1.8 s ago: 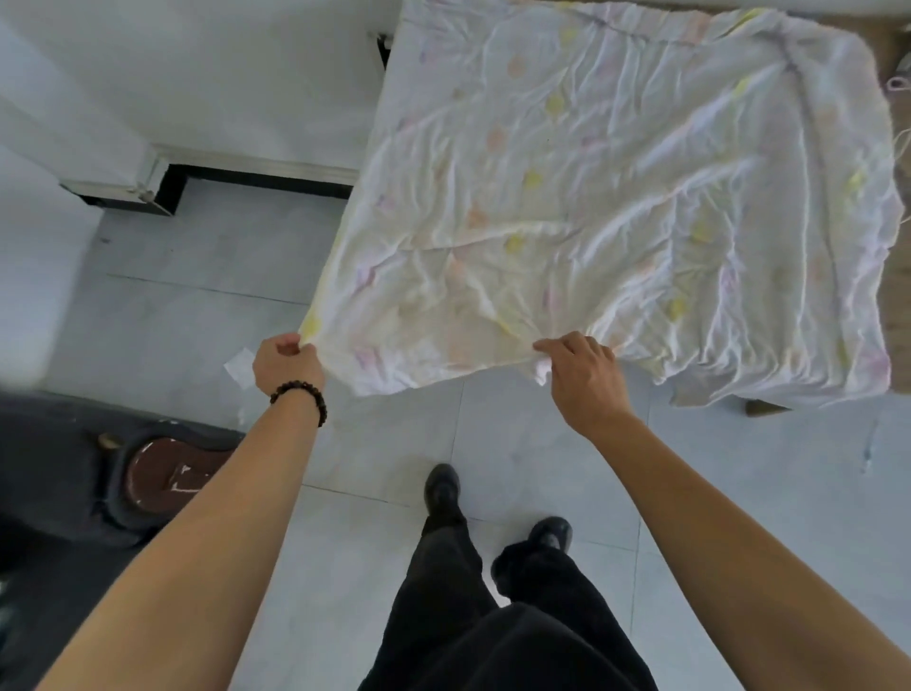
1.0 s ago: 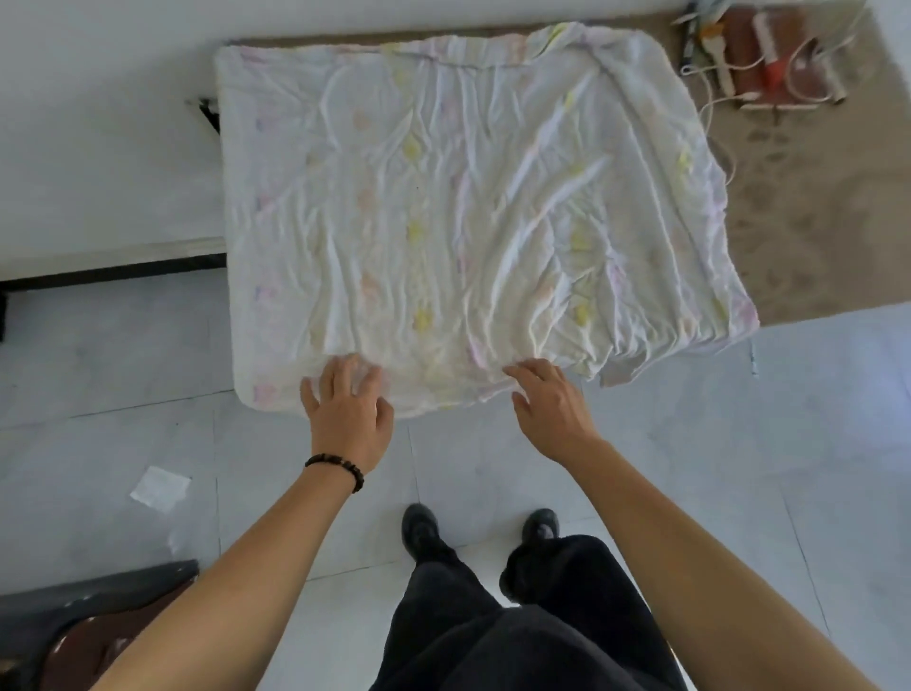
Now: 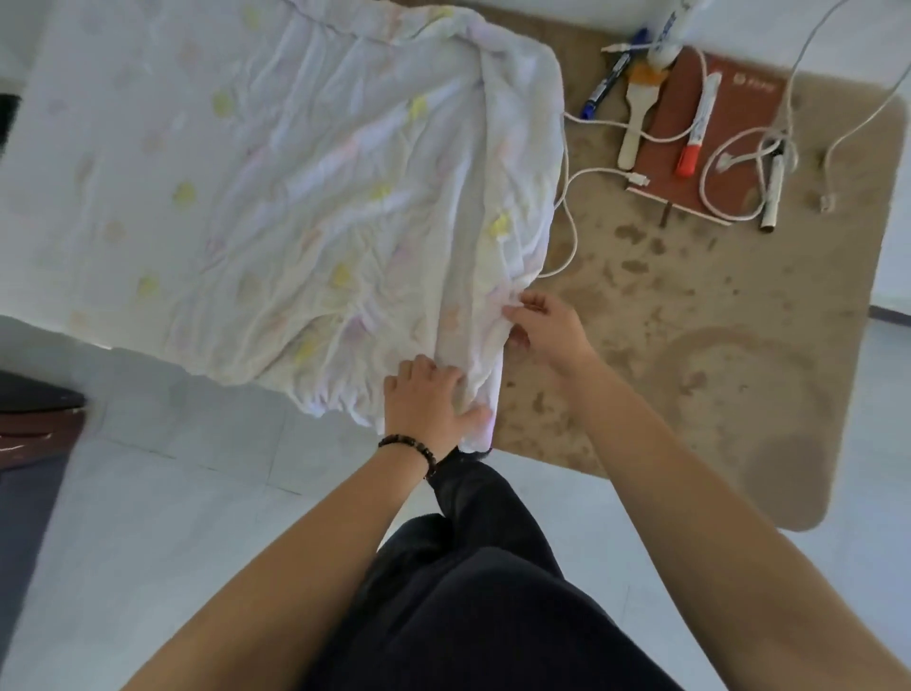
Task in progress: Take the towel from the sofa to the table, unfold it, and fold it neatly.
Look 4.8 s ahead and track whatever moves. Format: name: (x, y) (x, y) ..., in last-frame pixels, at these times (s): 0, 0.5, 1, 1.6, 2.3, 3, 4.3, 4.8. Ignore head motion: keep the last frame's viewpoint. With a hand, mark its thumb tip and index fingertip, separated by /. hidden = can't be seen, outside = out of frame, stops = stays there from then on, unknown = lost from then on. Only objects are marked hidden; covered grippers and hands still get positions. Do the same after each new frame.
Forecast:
white towel with pastel dots and stripes: (292, 199) (260, 278) (386, 313) (545, 184) (572, 221) (530, 201) (570, 254) (441, 232)
left hand: (481, 399)/(451, 389) (443, 396)/(439, 383) (594, 423)/(573, 431) (679, 449)/(635, 414) (733, 414)/(721, 408) (617, 435)/(605, 432) (655, 515)/(637, 509) (541, 515)/(549, 515)
right hand: (502, 310)/(508, 304) (591, 207)/(582, 203) (672, 156)/(646, 172) outside (838, 70)/(823, 65) (700, 140)/(695, 146) (814, 49)/(784, 31) (737, 14)/outside

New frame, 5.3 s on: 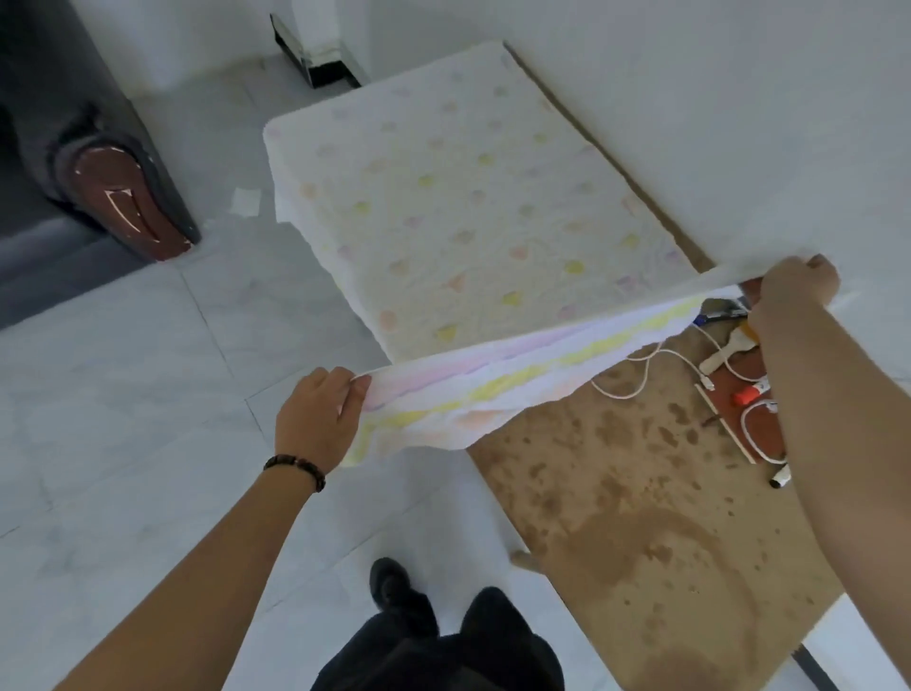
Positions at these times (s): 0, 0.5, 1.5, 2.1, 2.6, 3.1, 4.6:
white towel with pastel dots and stripes: (477, 256) (458, 214) (462, 227) (457, 216) stops
left hand: (357, 375)/(348, 392) (306, 239)/(295, 263) (391, 189)/(379, 174) (511, 197)/(504, 168) (563, 155)/(570, 131) (564, 155)/(571, 130) (430, 186)/(440, 181)
right hand: (785, 268)/(792, 264) (617, 145)/(623, 129) (532, 125)/(540, 108) (579, 200)/(625, 205) (581, 201)/(634, 209) (593, 202)/(644, 214) (458, 244)/(488, 250)

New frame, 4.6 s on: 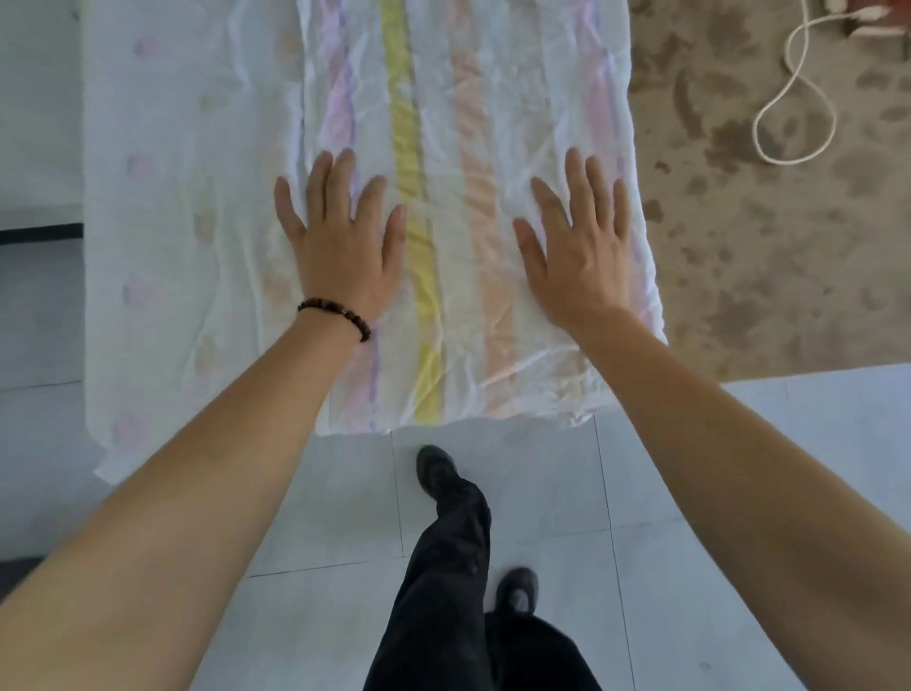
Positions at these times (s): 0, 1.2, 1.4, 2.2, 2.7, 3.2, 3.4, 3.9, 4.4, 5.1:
white towel with pastel dots and stripes: (370, 199) (391, 300) (379, 275) (280, 176) (315, 175) (201, 165) (172, 175) (233, 205) (198, 198) (172, 224)
left hand: (397, 208)/(375, 188) (374, 422)/(369, 442) (342, 446)/(335, 439) (75, 367)/(114, 359) (169, 274)/(216, 303) (68, 272)/(70, 287) (8, 268)/(2, 289) (116, 315)/(122, 333) (33, 318)/(53, 318) outside
right hand: (523, 222)/(546, 182) (608, 417)/(621, 424) (610, 423)/(676, 393) (181, 281)/(183, 237) (120, 198)/(108, 145) outside (34, 170)/(7, 182) (109, 202)/(101, 201) (58, 190)/(88, 201) outside

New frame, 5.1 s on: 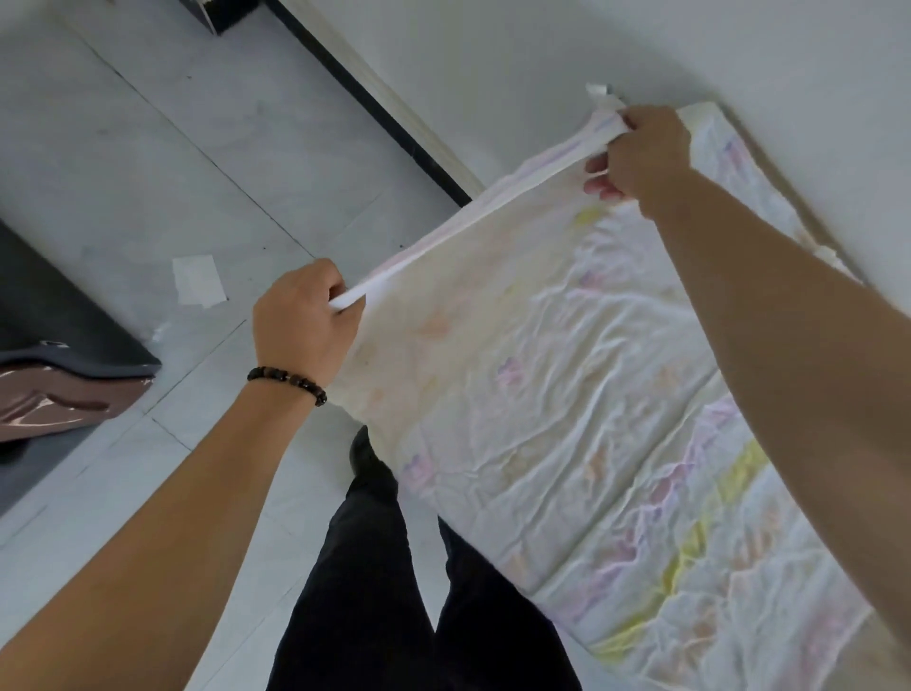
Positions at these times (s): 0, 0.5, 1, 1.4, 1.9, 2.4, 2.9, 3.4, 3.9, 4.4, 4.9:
white towel with pastel dots and stripes: (612, 399) (742, 514) (761, 557) (809, 627) (727, 531) (724, 510) (699, 487) (686, 481) (690, 465) (672, 453) (664, 454)
left hand: (352, 292)/(333, 306) (478, 489)/(472, 502) outside outside outside outside (804, 578)/(786, 527) (828, 338)/(843, 321) (830, 286)/(809, 272) (833, 226)/(808, 207) (848, 360)/(846, 311)
right hand: (616, 141)/(596, 136) (881, 170)/outside (895, 504)/(880, 470) outside outside/(910, 560) outside outside outside outside outside outside

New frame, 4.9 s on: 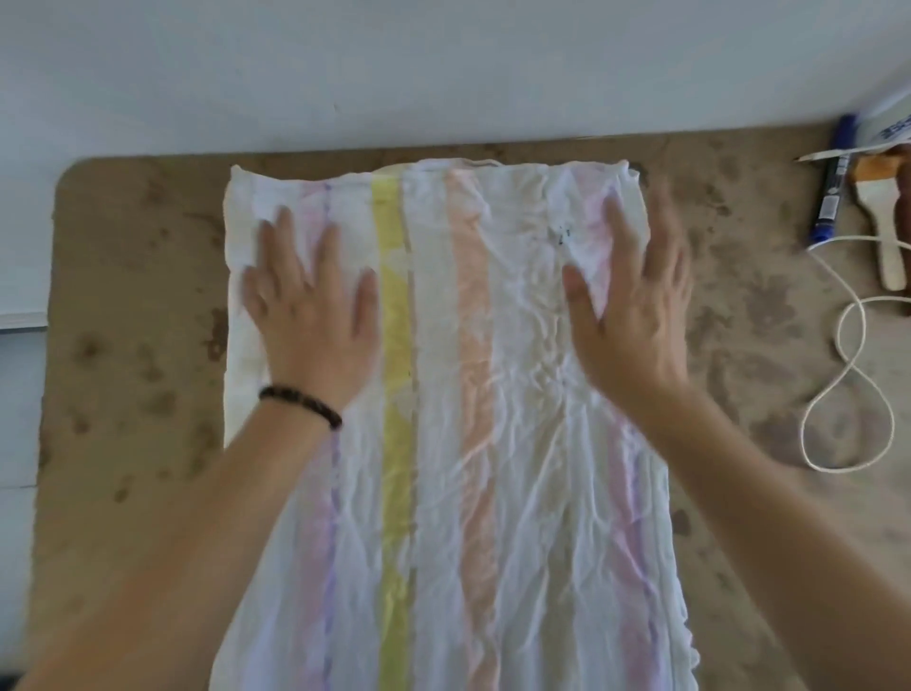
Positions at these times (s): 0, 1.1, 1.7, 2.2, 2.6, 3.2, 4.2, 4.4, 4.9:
white towel with pastel dots and stripes: (453, 435) (453, 435) (453, 435) (453, 498) (456, 551) (463, 638) (448, 429) stops
left hand: (371, 277)/(332, 229) outside/(392, 665) outside outside outside outside (164, 642)/(198, 586) (362, 617)/(329, 549) (382, 565)/(376, 496)
right hand: (572, 267)/(617, 204) outside/(557, 657) outside outside outside outside (711, 596)/(655, 549) (615, 592)/(613, 526) (519, 561)/(546, 484)

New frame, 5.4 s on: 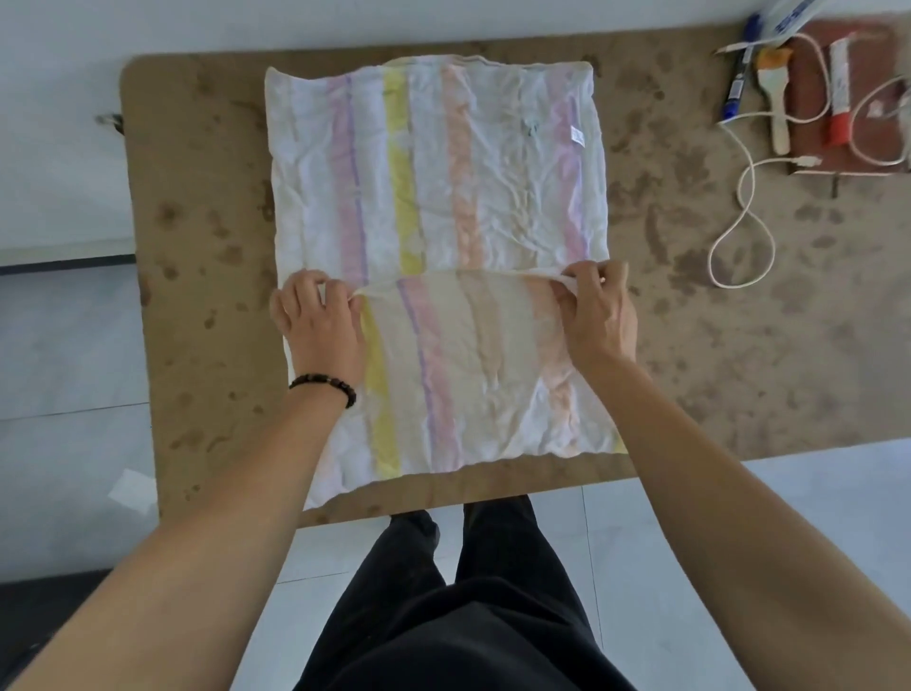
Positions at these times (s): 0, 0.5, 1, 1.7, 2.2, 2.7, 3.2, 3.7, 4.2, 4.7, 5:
white towel with pastel dots and stripes: (444, 278) (443, 274) (442, 273) (450, 285) (448, 290) (425, 434) (448, 296) (439, 252) stops
left hand: (347, 298)/(338, 303) (428, 362)/(382, 314) (404, 351)/(367, 305) (386, 436)/(329, 387) (373, 476)/(372, 450) (317, 582)/(275, 559) (335, 214)/(257, 235) (403, 207)/(373, 159) (398, 216)/(361, 164) (391, 298)/(349, 239) (497, 310)/(468, 240)
right hand: (560, 287)/(572, 281) (560, 284)/(602, 307) (634, 267)/(631, 268) (531, 407)/(584, 349) (571, 453)/(573, 416) (569, 564)/(613, 549) (567, 245)/(623, 257) (492, 207)/(518, 159) (500, 219)/(537, 168) (532, 280)/(580, 231) (583, 230)/(594, 243)

